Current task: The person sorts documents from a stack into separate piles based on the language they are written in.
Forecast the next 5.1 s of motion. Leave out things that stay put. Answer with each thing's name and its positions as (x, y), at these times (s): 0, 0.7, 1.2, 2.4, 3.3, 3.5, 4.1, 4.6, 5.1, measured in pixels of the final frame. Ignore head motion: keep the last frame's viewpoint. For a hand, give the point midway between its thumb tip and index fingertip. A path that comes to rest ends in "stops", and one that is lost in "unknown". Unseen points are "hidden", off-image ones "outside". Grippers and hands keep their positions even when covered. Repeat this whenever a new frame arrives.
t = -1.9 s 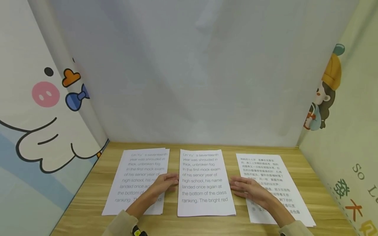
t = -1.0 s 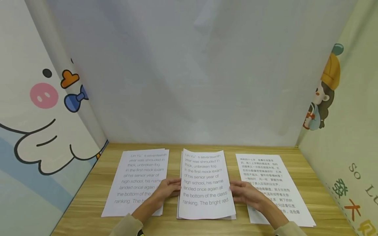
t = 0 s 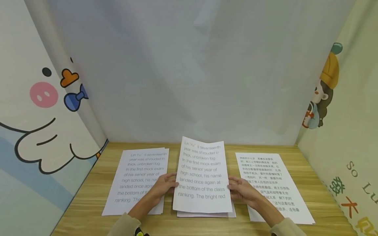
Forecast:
white sheet with English text: (203, 175) (194, 170) (181, 166) (142, 176) (139, 179) stops
left hand: (177, 175) (168, 171) (156, 167) (120, 175) (112, 175) (109, 173) (127, 168) (149, 169) (163, 175)
right hand: (223, 177) (214, 173) (202, 170) (165, 178) (166, 182) (169, 181) (194, 175) (217, 174) (227, 175)

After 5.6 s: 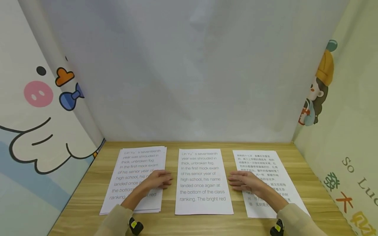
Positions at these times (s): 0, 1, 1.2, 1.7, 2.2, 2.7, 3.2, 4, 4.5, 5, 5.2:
white sheet with English text: (202, 180) (201, 181) (201, 181) (200, 181) (199, 174) (196, 169) (186, 168) (161, 171) (147, 174) (139, 179) (137, 181)
left hand: (170, 172) (173, 168) (174, 170) (176, 174) (173, 170) (169, 168) (160, 169) (137, 172) (122, 172) (117, 175) (117, 176)
right hand: (227, 172) (220, 173) (218, 174) (216, 177) (216, 170) (214, 167) (204, 168) (182, 168) (168, 168) (160, 171) (161, 171)

